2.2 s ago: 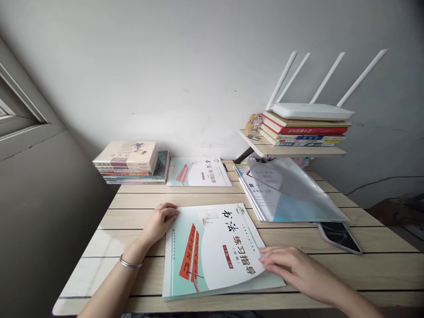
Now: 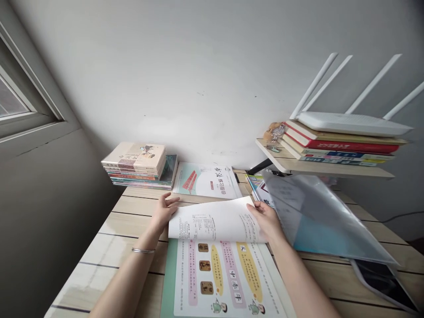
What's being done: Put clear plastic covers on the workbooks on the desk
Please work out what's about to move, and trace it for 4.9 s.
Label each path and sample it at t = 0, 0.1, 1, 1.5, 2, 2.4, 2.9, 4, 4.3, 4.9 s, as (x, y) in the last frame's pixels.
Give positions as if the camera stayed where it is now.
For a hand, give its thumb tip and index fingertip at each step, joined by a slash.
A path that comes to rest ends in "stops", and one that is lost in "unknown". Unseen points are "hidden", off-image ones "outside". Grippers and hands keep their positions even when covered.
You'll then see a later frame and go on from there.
clear plastic book cover: (213, 198) (213, 193) (214, 180) (215, 182) (217, 183) (219, 182) (219, 181) (224, 180) (225, 181) (221, 182)
left hand: (181, 206)/(173, 194) (182, 205)/(172, 190) (174, 191)/(176, 188) (173, 192)/(176, 185) (174, 194)/(178, 187) (174, 194)/(178, 188) (174, 193)/(178, 189) (176, 194)/(175, 198) (176, 193)/(175, 198) (175, 194)/(179, 198)
right hand: (247, 204)/(252, 207) (249, 202)/(253, 205) (260, 201)/(262, 206) (257, 203)/(263, 207) (261, 202)/(259, 203) (262, 200)/(260, 204) (266, 199)/(262, 208) (268, 202)/(261, 206) (267, 202)/(261, 206) (263, 203)/(260, 207)

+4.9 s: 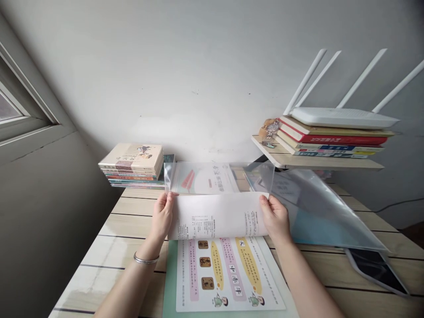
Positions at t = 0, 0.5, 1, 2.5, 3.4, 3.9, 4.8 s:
clear plastic book cover: (219, 179) (217, 179) (218, 181) (209, 179) (212, 179) (212, 179) (217, 180)
right hand: (260, 198)/(258, 203) (261, 196)/(264, 210) (232, 210)/(226, 202) (252, 195)/(250, 185) (261, 193)/(257, 191) (262, 193)/(259, 193) (263, 195)/(261, 201)

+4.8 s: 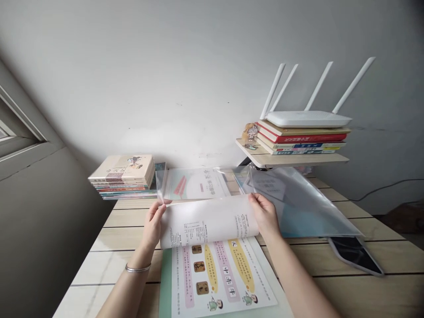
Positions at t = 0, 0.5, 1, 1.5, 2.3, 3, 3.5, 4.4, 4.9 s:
clear plastic book cover: (205, 185) (209, 185) (209, 185) (210, 185) (209, 190) (207, 197) stops
left hand: (165, 205)/(169, 204) (168, 203)/(167, 208) (168, 202)/(168, 210) (167, 202)/(169, 211) (167, 202)/(168, 212) stops
right hand: (249, 196)/(249, 201) (252, 196)/(250, 201) (253, 196)/(252, 202) (252, 195)/(252, 203) (250, 202)/(254, 208) (253, 211)/(258, 212) (257, 213)/(261, 212) stops

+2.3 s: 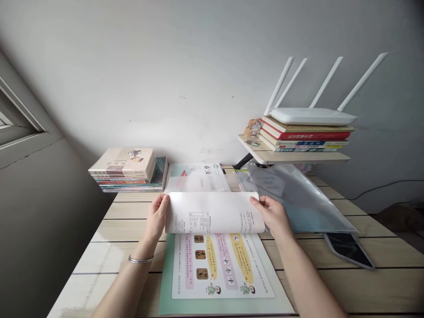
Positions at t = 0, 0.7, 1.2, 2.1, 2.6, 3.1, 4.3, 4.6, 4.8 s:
green and white calligraphy workbook: (217, 247) (217, 249) (218, 249) (217, 250) (217, 250) (217, 251) (217, 260) stops
clear plastic book cover: (211, 185) (209, 191) (214, 191) (211, 192) (211, 192) (212, 193) (202, 204) (201, 202) (202, 200)
left hand: (169, 195)/(170, 205) (167, 196)/(167, 205) (168, 197)/(165, 205) (169, 197)/(168, 203) (169, 196)/(167, 205) (169, 196)/(167, 204) (180, 210)/(181, 193) (174, 207)/(174, 194) (172, 208)/(171, 193)
right hand: (252, 197)/(255, 203) (254, 206)/(259, 207) (258, 208)/(261, 207) (258, 209)/(260, 209) (258, 210)/(261, 211) (272, 222)/(273, 221) (243, 220)/(244, 225) (244, 219)/(249, 227) (240, 212)/(246, 219)

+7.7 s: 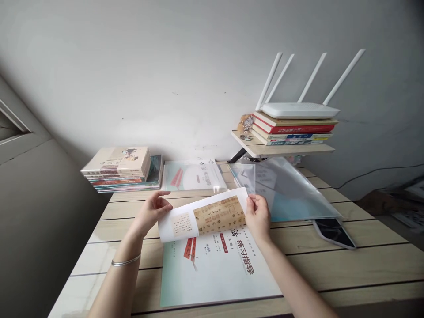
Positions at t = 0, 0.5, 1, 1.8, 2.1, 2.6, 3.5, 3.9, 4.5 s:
clear plastic book cover: (209, 182) (211, 182) (212, 180) (214, 178) (215, 178) (216, 179) (216, 180) (216, 181) (211, 173)
left hand: (173, 205)/(170, 194) (170, 203)/(161, 202) (174, 200)/(167, 208) (170, 194)/(160, 195) (170, 196)/(169, 194) (171, 195)/(168, 201) (169, 195)/(168, 192) (168, 193)/(167, 201) (175, 197)/(174, 198)

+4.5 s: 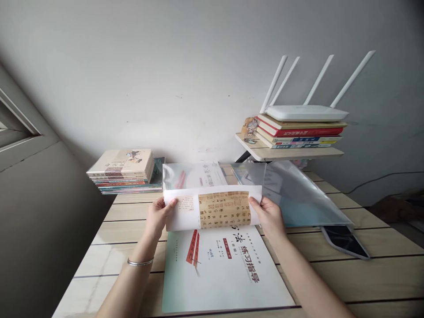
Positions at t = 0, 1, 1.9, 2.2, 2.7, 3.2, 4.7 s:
right hand: (249, 198)/(247, 196) (253, 191)/(250, 198) (254, 193)/(251, 198) (254, 193)/(254, 202) (254, 193)/(255, 203) (252, 193)/(250, 202) (252, 194)/(250, 199)

